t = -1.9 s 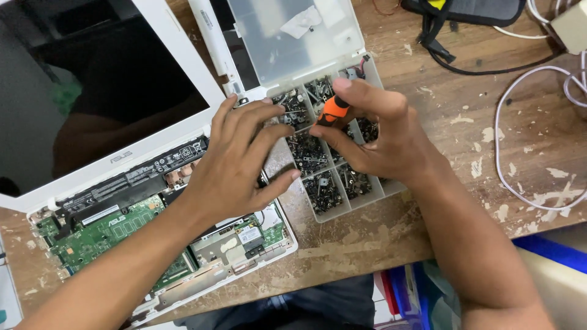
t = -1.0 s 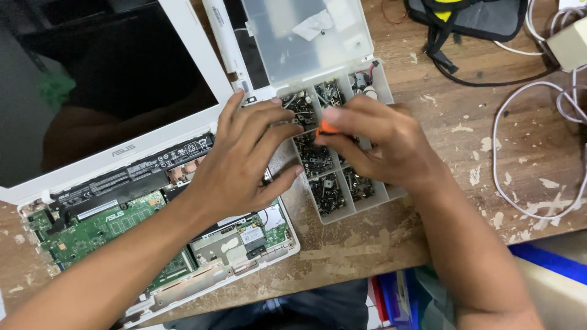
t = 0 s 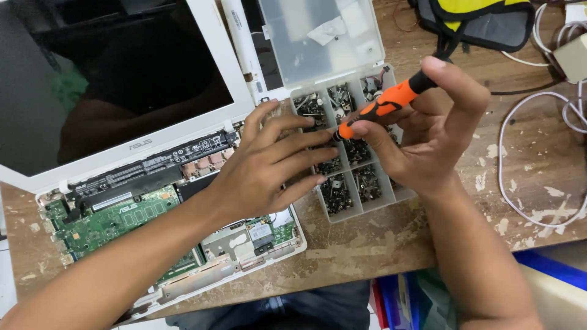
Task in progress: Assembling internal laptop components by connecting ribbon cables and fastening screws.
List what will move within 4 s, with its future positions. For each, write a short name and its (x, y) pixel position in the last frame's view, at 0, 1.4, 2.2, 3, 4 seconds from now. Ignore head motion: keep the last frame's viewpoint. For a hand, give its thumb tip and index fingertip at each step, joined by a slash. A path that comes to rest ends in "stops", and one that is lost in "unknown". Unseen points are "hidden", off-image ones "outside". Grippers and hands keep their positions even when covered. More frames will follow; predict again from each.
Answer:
orange and black screwdriver: (385, 104) (379, 94) (371, 91) (376, 89) (389, 91)
left hand: (325, 180)/(336, 156) (320, 166)/(315, 137) (318, 168)/(316, 152) (320, 162)/(315, 155) (312, 148)/(313, 146)
right hand: (355, 122)/(428, 76) (359, 104)/(425, 48) (361, 95)/(411, 41) (362, 96)/(414, 37) (367, 100)/(435, 53)

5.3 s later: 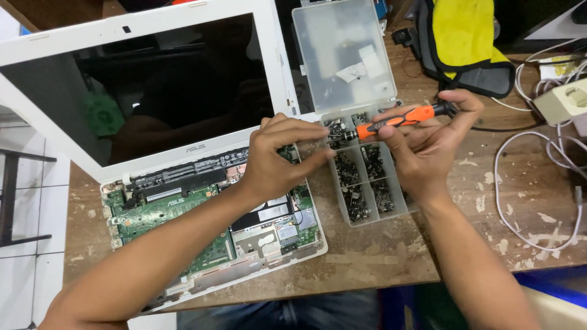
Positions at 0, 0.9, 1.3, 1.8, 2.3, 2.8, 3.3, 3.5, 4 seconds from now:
orange and black screwdriver: (396, 122) (280, 117) (279, 118) (285, 118) (291, 119) (295, 120) stops
left hand: (334, 154)/(329, 135) (272, 194)/(259, 161) (271, 193)/(258, 159) (270, 193)/(254, 157) (273, 193)/(258, 140) (266, 164)/(256, 147) (260, 158)/(258, 143) (261, 157)/(258, 134) (266, 157)/(258, 140)
right hand: (383, 125)/(434, 104) (275, 132)/(288, 103) (275, 132)/(284, 109) (282, 131)/(298, 108) (286, 133)/(304, 109) (288, 134)/(309, 108) stops

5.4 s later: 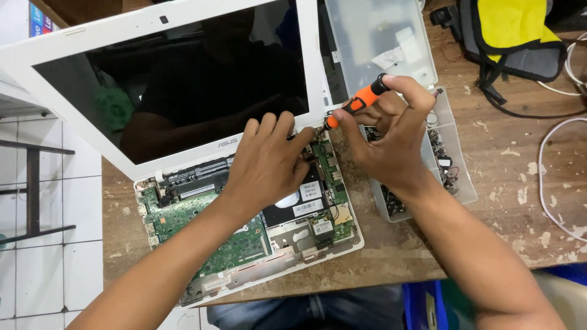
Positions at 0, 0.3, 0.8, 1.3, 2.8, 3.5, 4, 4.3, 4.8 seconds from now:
orange and black screwdriver: (356, 103) (355, 104) (360, 102) (359, 103) (346, 116) (349, 112) (345, 111) (342, 112) (279, 155)
long black laptop battery: (223, 171) (223, 171) (223, 171) (223, 171) (230, 166) (234, 162) (232, 161) (233, 164) (218, 169)
left hand: (298, 154)/(300, 138) (301, 153)/(307, 136) (300, 151)/(303, 136) (291, 149)/(305, 139) (219, 190)/(218, 166) (199, 173)/(213, 175) (213, 176)/(217, 165) (220, 182)/(238, 176) (254, 197)/(240, 178)
right hand: (337, 115)/(380, 87) (339, 114)/(380, 86) (340, 110)/(382, 87) (341, 110)/(382, 87) (331, 122)/(376, 103) (330, 121)/(373, 99) (329, 120)/(374, 98) (328, 121)/(372, 102) (272, 165)/(308, 136)

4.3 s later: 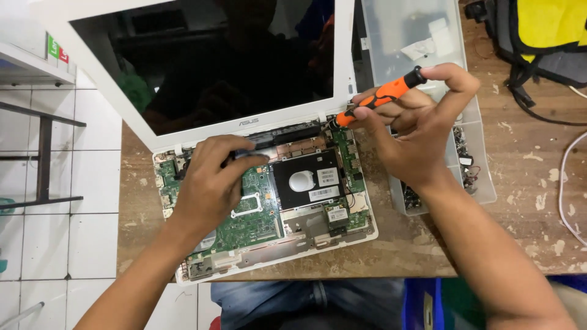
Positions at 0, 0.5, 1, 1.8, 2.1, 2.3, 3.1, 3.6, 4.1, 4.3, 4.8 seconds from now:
orange and black screwdriver: (378, 98) (309, 137) (392, 81) (361, 100) (352, 106) (357, 105) (387, 94) (382, 98) (377, 100) stops
long black laptop battery: (257, 144) (255, 142) (254, 143) (254, 140) (254, 140) (255, 140) (256, 145) (243, 151) stops
left hand: (240, 162)/(260, 157) (275, 179)/(263, 159) (257, 159)/(251, 156) (256, 156)/(251, 154) (258, 158)/(253, 155) (259, 158)/(253, 155) (265, 169)/(257, 166) (265, 171)/(261, 166) (294, 154)/(312, 138) (294, 154)/(313, 139) (306, 148)/(317, 145)
right hand: (361, 107)/(413, 88) (299, 147)/(341, 119) (377, 81)/(443, 63) (347, 115)/(383, 81) (340, 121)/(371, 91) (342, 117)/(379, 89) (370, 102)/(418, 76) (367, 105)/(414, 82) (361, 111)/(403, 85) stops

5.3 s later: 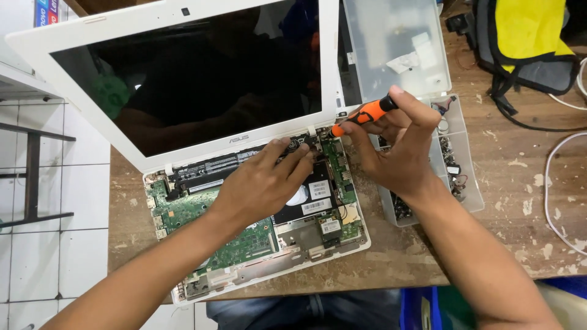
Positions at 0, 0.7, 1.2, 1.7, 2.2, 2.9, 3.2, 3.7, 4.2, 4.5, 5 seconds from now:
orange and black screwdriver: (364, 114) (363, 120) (369, 119) (361, 125) (365, 129) (356, 115) (346, 117) (328, 126) (325, 125) (319, 127) (330, 121)
left hand: (298, 169)/(310, 154) (298, 154)/(296, 158) (294, 155)/(290, 151) (302, 160)/(295, 160) (298, 159)/(289, 164) (307, 164)/(308, 153) (294, 163)/(306, 154) (300, 164)/(295, 169) (301, 166)/(293, 169) stops
right hand: (348, 124)/(389, 98) (350, 126)/(395, 104) (358, 118)/(403, 102) (351, 132)/(401, 107) (351, 131)/(404, 113) (341, 129)/(380, 98) (335, 130)/(362, 103) (325, 137)/(336, 104) (322, 134)/(330, 106) (314, 137)/(317, 108) (317, 138)/(332, 106)

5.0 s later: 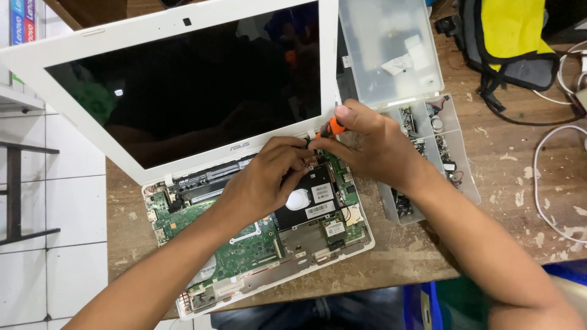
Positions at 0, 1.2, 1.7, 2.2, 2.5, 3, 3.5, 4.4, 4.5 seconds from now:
orange and black screwdriver: (334, 126) (330, 123) (331, 126) (360, 112) (365, 111) (356, 124) (354, 124) (157, 166) (169, 163)
left hand: (307, 173)/(300, 174) (305, 174)/(300, 175) (306, 173)/(299, 174) (307, 172)/(300, 172) (307, 165)/(302, 159) (308, 170)/(304, 165) (215, 216)/(216, 222) (194, 229)/(204, 221) (196, 227)/(204, 220)
right hand: (320, 143)/(337, 112) (320, 139)/(334, 104) (316, 140)/(332, 107) (343, 129)/(390, 81) (343, 130)/(390, 93) (335, 144)/(389, 106) (340, 131)/(373, 98) (169, 177)/(146, 146) (181, 174)/(162, 142)

